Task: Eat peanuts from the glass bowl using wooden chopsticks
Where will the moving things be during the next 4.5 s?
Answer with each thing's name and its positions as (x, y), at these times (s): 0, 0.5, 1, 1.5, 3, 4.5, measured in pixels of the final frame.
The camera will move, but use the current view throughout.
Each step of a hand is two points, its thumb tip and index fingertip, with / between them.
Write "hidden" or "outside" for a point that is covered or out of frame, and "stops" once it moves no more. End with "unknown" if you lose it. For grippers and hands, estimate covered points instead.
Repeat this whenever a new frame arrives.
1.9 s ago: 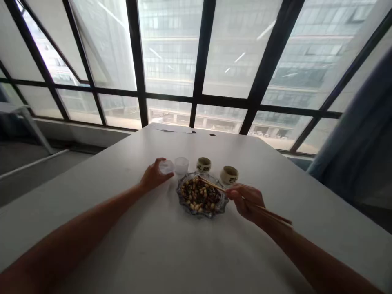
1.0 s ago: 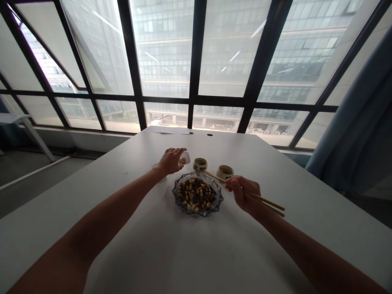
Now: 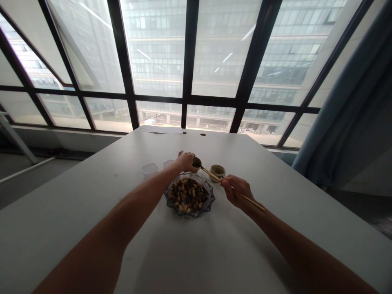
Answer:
pair of wooden chopsticks: (232, 189) (234, 182) (240, 181) (228, 182) (226, 192) (222, 182)
ceramic teacup with black characters: (195, 163) (203, 163) (197, 165) stops
left hand: (196, 172)/(196, 158) (202, 174)/(205, 157) (203, 170)/(193, 161) (162, 168)/(157, 158) (161, 173)/(152, 160) (162, 181)/(163, 167)
right hand: (222, 182)/(219, 186) (223, 174)/(221, 178) (228, 169)/(226, 189) (215, 175)/(214, 185) (208, 187)/(215, 200) (227, 173)/(221, 181)

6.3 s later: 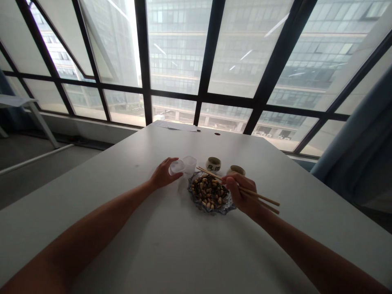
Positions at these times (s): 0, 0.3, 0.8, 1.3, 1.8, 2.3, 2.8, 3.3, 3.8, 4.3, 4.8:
pair of wooden chopsticks: (236, 187) (218, 196) (242, 191) (256, 183) (260, 181) (251, 180) (249, 181) (252, 181) (249, 184) (248, 184) (240, 184)
right hand: (226, 178)/(223, 184) (209, 193)/(206, 194) (236, 178)/(229, 190) (243, 173)/(239, 187) (250, 168)/(245, 183) (238, 172)/(237, 184) (235, 174)/(237, 186) (237, 173)/(236, 185) (234, 176)/(238, 191) (234, 177)/(235, 190) (240, 169)/(239, 181)

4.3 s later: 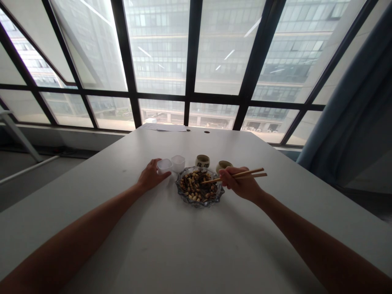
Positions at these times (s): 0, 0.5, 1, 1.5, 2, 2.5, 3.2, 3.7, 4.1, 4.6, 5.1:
pair of wooden chopsticks: (234, 177) (229, 178) (228, 179) (230, 179) (231, 201) (230, 199) (234, 180) (236, 187) (236, 194) (233, 196) (235, 186)
right hand: (220, 172)/(223, 184) (227, 164)/(228, 176) (227, 166)/(226, 177) (231, 164)/(227, 177) (219, 198)/(217, 196) (218, 196)/(216, 196) (234, 167)/(228, 179) (230, 177)/(225, 187) (223, 185)/(226, 196) (222, 187)/(226, 198) (230, 175)/(225, 185)

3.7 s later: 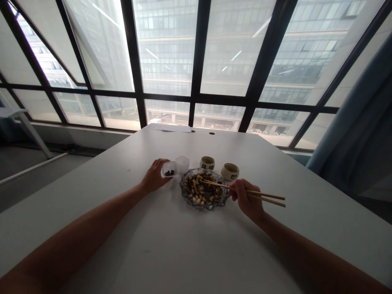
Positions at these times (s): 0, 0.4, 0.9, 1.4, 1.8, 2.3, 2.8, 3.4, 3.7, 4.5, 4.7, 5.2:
pair of wooden chopsticks: (243, 191) (242, 198) (239, 200) (241, 190) (239, 184) (239, 187) (239, 191) (242, 187) (236, 195) (235, 175) (235, 171) (232, 176)
right hand: (236, 180)/(230, 190) (229, 189)/(231, 200) (227, 191)/(231, 202) (236, 178)/(231, 189) (241, 172)/(233, 182) (240, 175)/(231, 185) (236, 180)/(229, 190) (241, 175)/(232, 184) (227, 182)/(221, 190) unknown

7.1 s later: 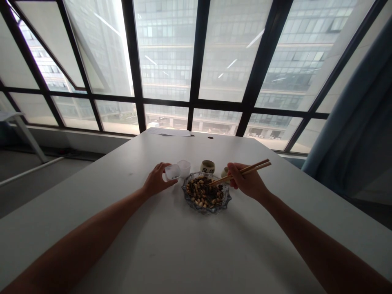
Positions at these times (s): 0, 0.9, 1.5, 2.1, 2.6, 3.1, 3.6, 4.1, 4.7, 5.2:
pair of wooden chopsticks: (239, 173) (239, 174) (239, 173) (235, 176) (236, 174) (238, 169) (234, 185) (234, 187) (241, 172) (210, 191)
right hand: (228, 164)/(229, 178) (225, 167)/(228, 181) (227, 164)/(229, 179) (220, 168)/(226, 182) (225, 163)/(226, 177) (236, 153)/(232, 167) (218, 180)/(231, 191) (217, 181)/(230, 191) (232, 158)/(228, 174) (198, 190)/(196, 191)

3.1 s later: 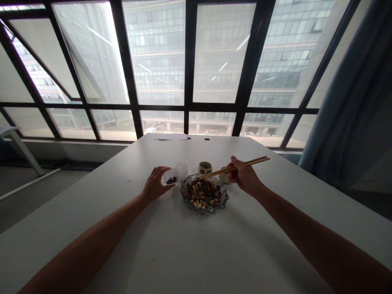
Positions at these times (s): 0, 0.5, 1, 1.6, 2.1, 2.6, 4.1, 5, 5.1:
pair of wooden chopsticks: (233, 168) (229, 185) (230, 186) (235, 171) (207, 192) (222, 180) (230, 177) (236, 168) (236, 168)
right hand: (230, 153)/(228, 167) (214, 180)/(227, 191) (213, 182)/(227, 190) (225, 158)/(224, 174) (195, 191)/(194, 193) (208, 170)/(209, 181) (217, 171)/(223, 184) (231, 154)/(231, 167) (232, 154)/(232, 166)

